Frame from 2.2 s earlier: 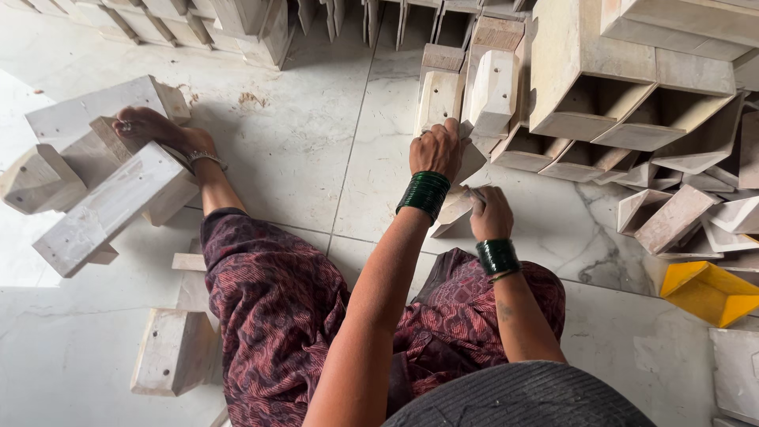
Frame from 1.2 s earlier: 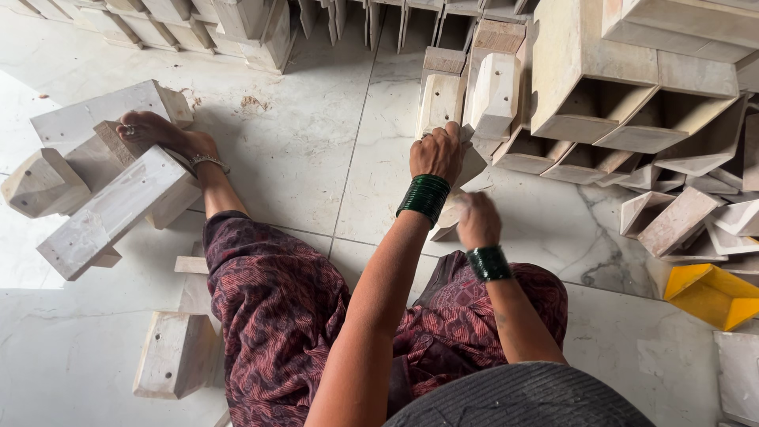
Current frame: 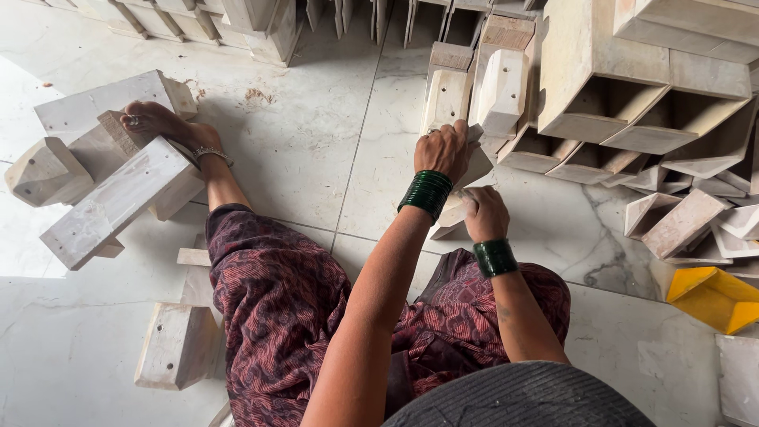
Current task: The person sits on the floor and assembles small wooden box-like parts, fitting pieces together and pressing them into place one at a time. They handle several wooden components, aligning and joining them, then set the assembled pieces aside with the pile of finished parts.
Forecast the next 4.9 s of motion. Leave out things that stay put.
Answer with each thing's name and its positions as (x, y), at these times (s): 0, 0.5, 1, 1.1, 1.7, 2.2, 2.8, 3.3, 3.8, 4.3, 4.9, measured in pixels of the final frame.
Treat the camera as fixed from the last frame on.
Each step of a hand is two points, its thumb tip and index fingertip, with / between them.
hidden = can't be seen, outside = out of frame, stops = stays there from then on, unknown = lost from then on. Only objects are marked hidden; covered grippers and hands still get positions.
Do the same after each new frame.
small folded piece of sandpaper: (468, 202) (466, 201) (458, 203) (456, 206) hidden hidden (449, 205) (447, 206) (453, 205) (460, 203) (461, 198)
right hand: (467, 196)/(465, 192) (464, 196)/(463, 191) (460, 198)/(458, 191) (460, 199)/(454, 192) (459, 196)/(454, 196) (449, 195)/(447, 194) (441, 197)/(439, 195) (444, 200)/(435, 195) (457, 202)/(446, 197) (462, 202)/(459, 195) (454, 191)/(457, 185)

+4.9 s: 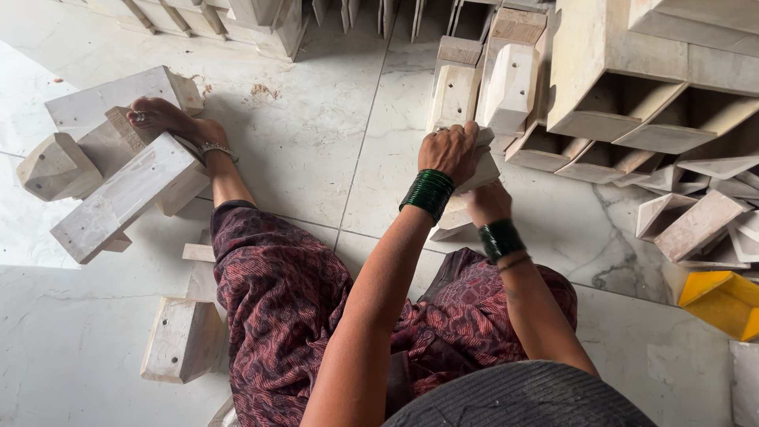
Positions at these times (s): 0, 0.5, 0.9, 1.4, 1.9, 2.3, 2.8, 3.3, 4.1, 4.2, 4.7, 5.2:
whitewashed wooden holder with backboard and peg: (471, 181) (472, 180) (473, 175) (465, 180) (460, 190) (456, 191) (453, 191) (442, 194) stops
small folded piece of sandpaper: (467, 197) (472, 195) (481, 191) (492, 186) (480, 207) (473, 206) (469, 207) (466, 209) (466, 207) (467, 208) (464, 205) (463, 204)
left hand: (486, 146)/(464, 139) (484, 142)/(462, 140) (486, 139)/(462, 139) (479, 142)/(459, 140) (484, 155)/(465, 144) (481, 157)/(461, 142) (479, 159)/(458, 144) (467, 168)/(446, 151) (469, 163)/(447, 149) (466, 169)/(445, 153) (455, 170)/(443, 154) (457, 163)/(441, 151)
right hand: (460, 189)/(464, 183) (468, 189)/(470, 190) (461, 195)/(461, 194) (478, 177)/(480, 175) (468, 202)/(478, 200) (461, 193)/(470, 186) (462, 198)/(463, 184) (452, 202)/(459, 202) (454, 197)/(464, 193) (452, 201)/(461, 198) (451, 196)/(456, 192) (453, 193)/(461, 187)

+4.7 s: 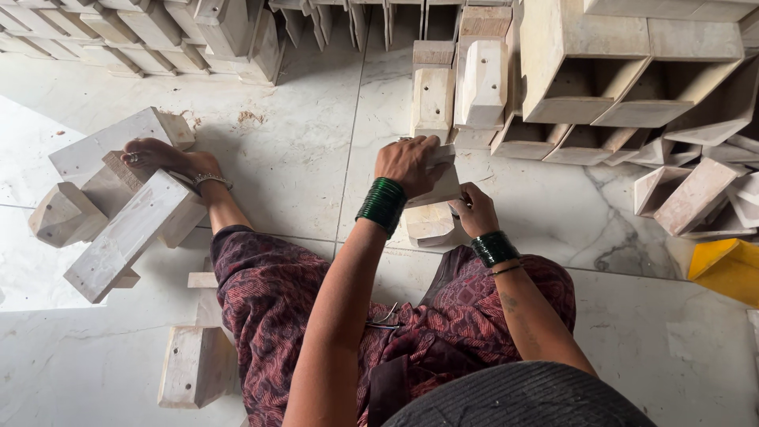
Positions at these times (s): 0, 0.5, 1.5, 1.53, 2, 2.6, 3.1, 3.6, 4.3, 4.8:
whitewashed wooden holder with backboard and peg: (431, 193) (433, 193) (444, 191) (444, 191) (448, 188) (453, 183) (453, 180) (450, 180) (392, 214) (404, 213)
small folded piece of sandpaper: (460, 202) (458, 200) hidden hidden hidden (447, 219) hidden hidden (430, 216) (443, 201)
left hand: (444, 168)/(431, 154) (446, 161)/(429, 151) (450, 157)/(444, 140) (451, 156)/(443, 141) (455, 152)/(444, 139) (460, 146)/(448, 138) (461, 146)/(447, 137) (459, 142)/(444, 135) (367, 201)/(346, 194) (367, 227)/(359, 214)
right hand: (445, 194)/(450, 190) (448, 191)/(455, 184) (473, 228)/(440, 202) (472, 224)/(439, 198) (477, 226)/(440, 201) (448, 226)/(442, 208) (412, 228)/(406, 214) (447, 215)/(446, 210) (429, 212)/(425, 202) (438, 197)/(439, 178)

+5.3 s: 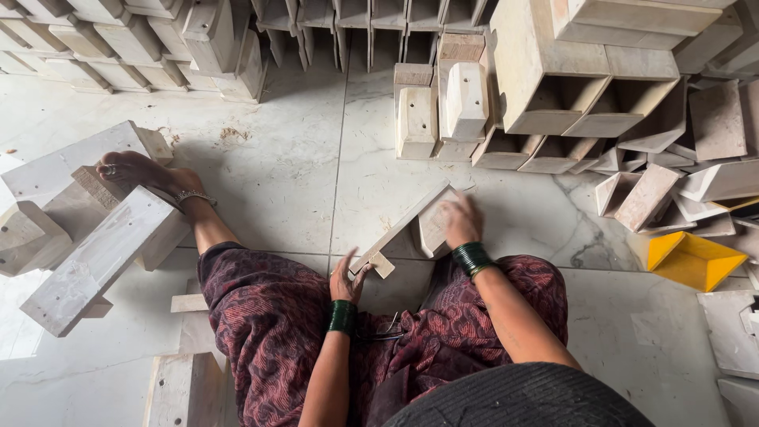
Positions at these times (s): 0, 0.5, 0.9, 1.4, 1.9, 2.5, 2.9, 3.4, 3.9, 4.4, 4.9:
whitewashed wooden holder with backboard and peg: (410, 227) (408, 222) (399, 226) (394, 227) (392, 226) (395, 226) (394, 223) (395, 228) stops
small folded piece of sandpaper: (442, 210) (457, 209) (448, 215) (440, 207) (432, 200) (428, 212) (427, 213) (427, 218) (409, 195) (425, 183) (435, 197)
left hand: (375, 262)/(355, 242) (371, 250)/(343, 216) (344, 261)/(317, 236) (404, 343)/(404, 322) (425, 349)/(418, 332) (412, 285)/(395, 301) (415, 295)/(396, 294) (451, 309)/(437, 302) (432, 311)/(430, 306) (430, 318)/(430, 314) (419, 343)/(419, 335)
right hand: (445, 203)/(440, 193) (451, 204)/(454, 193) (442, 204)/(441, 195) (426, 206)/(421, 195) (419, 199)/(420, 191) (423, 209)/(427, 197) (425, 208)/(417, 192) (423, 216)/(418, 201) (409, 192)/(395, 177) (422, 180)/(413, 168) (436, 198)/(433, 184)

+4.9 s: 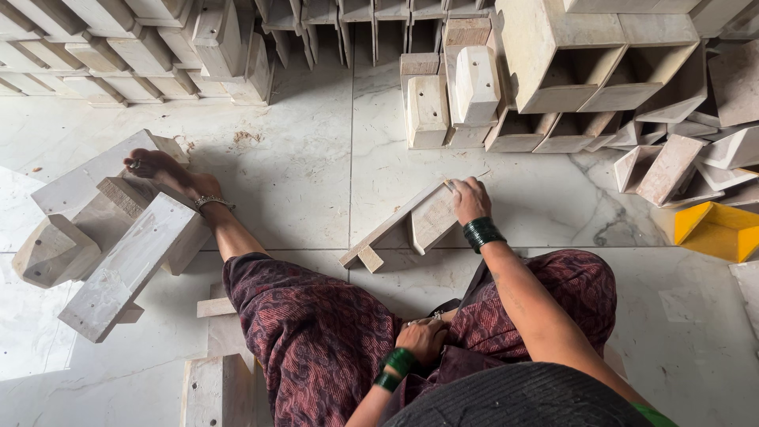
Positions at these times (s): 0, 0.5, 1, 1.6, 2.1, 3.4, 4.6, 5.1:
small folded piece of sandpaper: (449, 185) (426, 213) (418, 227) (366, 239) (373, 241) (363, 232) (373, 244) (369, 241)
left hand: (443, 333)/(442, 325) (423, 323)/(420, 306) (413, 327)/(406, 307) (424, 322)/(420, 313) (404, 323)/(403, 305) (356, 240)/(349, 230) stops
right hand: (451, 186)/(447, 172) (426, 209)/(420, 195) (427, 220)/(418, 208) (364, 230)/(350, 230) (377, 228)/(363, 228) (368, 221)/(351, 218) (379, 232)/(362, 231) (375, 228)/(359, 229)

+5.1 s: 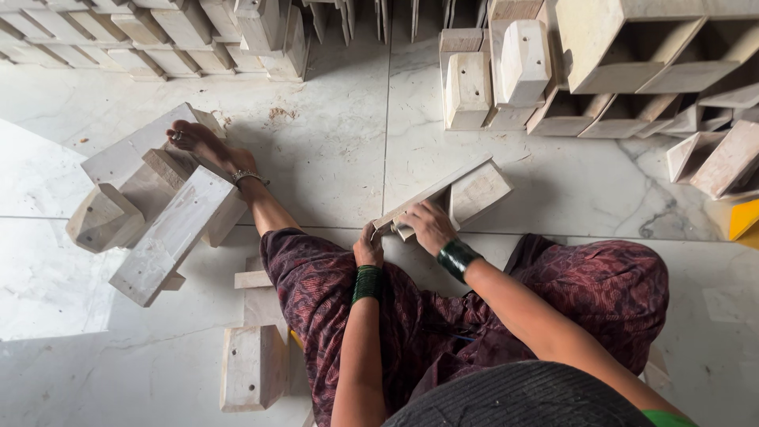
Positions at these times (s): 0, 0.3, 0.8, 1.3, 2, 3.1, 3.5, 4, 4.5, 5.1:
small folded piece of sandpaper: (400, 223) (404, 230) (393, 219) (389, 220) (389, 222) (488, 152) (380, 226) (465, 159) (459, 159) (416, 190)
left hand: (380, 222)/(374, 212) (383, 222)/(376, 212) (385, 222)/(378, 212) (391, 223)/(384, 212) (389, 223)/(382, 212) (393, 221)/(386, 207) (390, 222)/(386, 211) (390, 219)/(387, 208) (401, 227)/(385, 210) (418, 254)/(409, 221)
right hand: (407, 211)/(390, 211) (406, 214)/(391, 214) (394, 211)/(382, 207) (389, 200)/(377, 203) (387, 208)/(375, 209) (495, 145)/(483, 139) (378, 215)/(369, 212) (467, 155)/(450, 148) (458, 154)/(448, 146) (419, 189)/(406, 180)

